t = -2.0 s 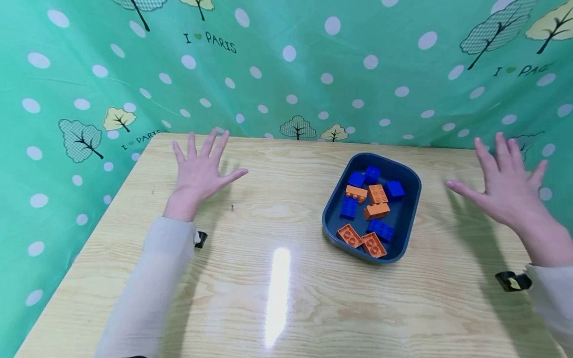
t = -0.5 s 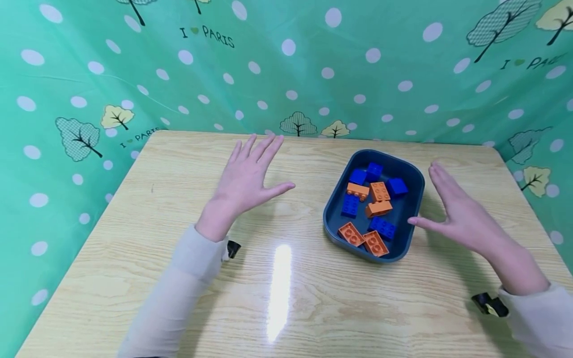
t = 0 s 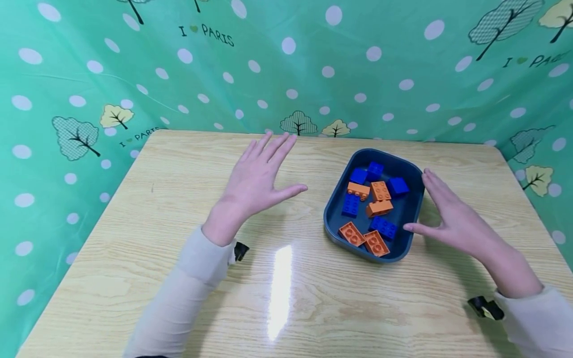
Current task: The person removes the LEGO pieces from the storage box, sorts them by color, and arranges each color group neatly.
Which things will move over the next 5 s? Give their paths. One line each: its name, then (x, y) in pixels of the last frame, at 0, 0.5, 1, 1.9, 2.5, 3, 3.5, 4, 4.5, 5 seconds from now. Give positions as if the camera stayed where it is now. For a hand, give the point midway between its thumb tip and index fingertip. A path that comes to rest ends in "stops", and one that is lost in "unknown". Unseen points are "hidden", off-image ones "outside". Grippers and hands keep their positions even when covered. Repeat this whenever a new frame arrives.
blue rectangular LEGO brick: (383, 227) (383, 227) (383, 227) (383, 227) (380, 224) (376, 219) (379, 204) (351, 177) (325, 164) (311, 165)

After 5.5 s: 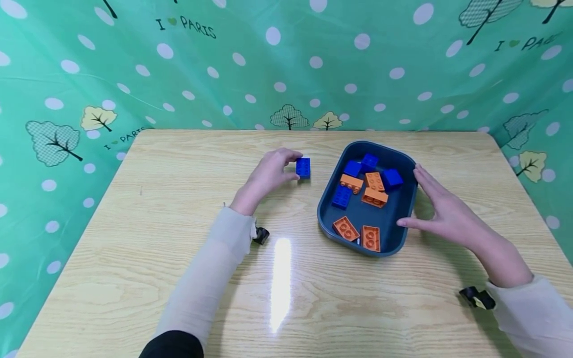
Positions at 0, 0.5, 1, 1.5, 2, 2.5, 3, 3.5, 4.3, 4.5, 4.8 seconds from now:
blue rectangular LEGO brick: (342, 197) (342, 197) (342, 197) (342, 197) (342, 197) (342, 197) (342, 197) (352, 201) (365, 207) stops
left hand: (297, 166) (297, 171) (296, 171) (299, 167) (306, 162) (326, 164) (366, 184) (369, 191) (363, 204) stops

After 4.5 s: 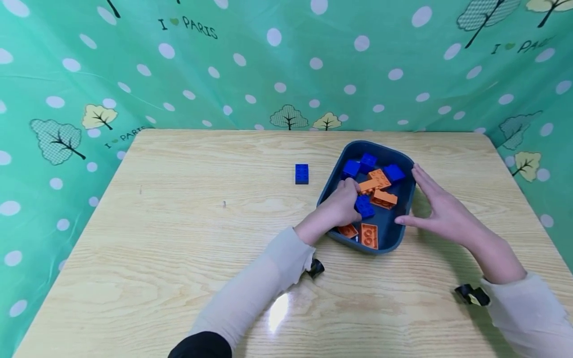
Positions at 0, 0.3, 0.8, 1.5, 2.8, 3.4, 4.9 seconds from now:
blue rectangular LEGO brick: (364, 207) (366, 208) (366, 207) (346, 170) (287, 168) (289, 173) (289, 175)
left hand: (360, 204) (359, 205) (360, 203) (341, 170) (279, 165) (283, 170) (292, 158)

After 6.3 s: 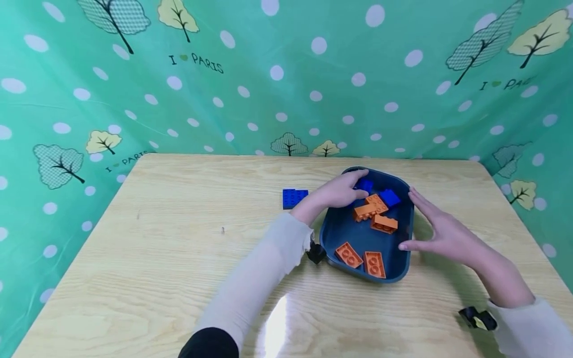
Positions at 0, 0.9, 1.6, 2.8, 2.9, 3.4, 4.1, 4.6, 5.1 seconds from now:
blue square LEGO brick: (365, 187) (374, 196) (381, 208) (281, 179) (276, 182) (272, 192) (278, 195) stops
left hand: (367, 182) (374, 195) (381, 205) (274, 174) (269, 177) (266, 188) (272, 191) (277, 176) (335, 169)

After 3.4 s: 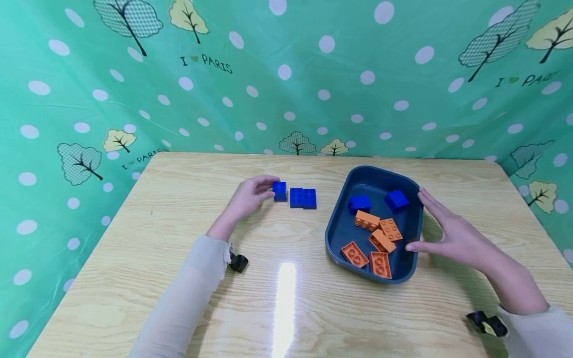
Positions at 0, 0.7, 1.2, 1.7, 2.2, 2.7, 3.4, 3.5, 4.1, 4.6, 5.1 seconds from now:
blue square LEGO brick: (397, 201) (397, 201) (397, 201) (397, 201) (397, 201) (399, 203) (404, 215) (405, 218) (410, 203) (358, 162) (262, 161)
left hand: (273, 187) (279, 189) (284, 175) (341, 168) (390, 184) (398, 192) (405, 210) (404, 210) (404, 196) (347, 156) (255, 156)

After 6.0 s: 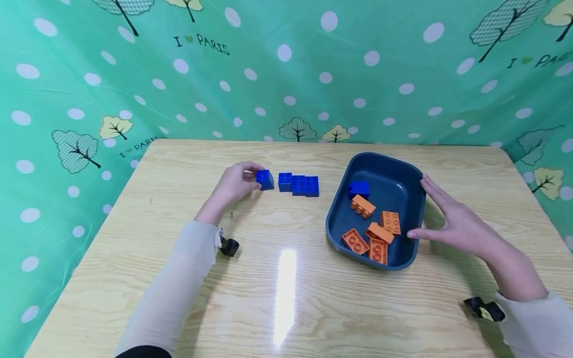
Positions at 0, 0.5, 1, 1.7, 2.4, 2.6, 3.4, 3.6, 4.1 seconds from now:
blue square LEGO brick: (359, 190) (359, 190) (359, 190) (359, 190) hidden hidden (383, 197) (384, 204) (385, 203)
left hand: (258, 179) (267, 179) (276, 157) (334, 160) (382, 192) (380, 195) (378, 198) (376, 202) (386, 205)

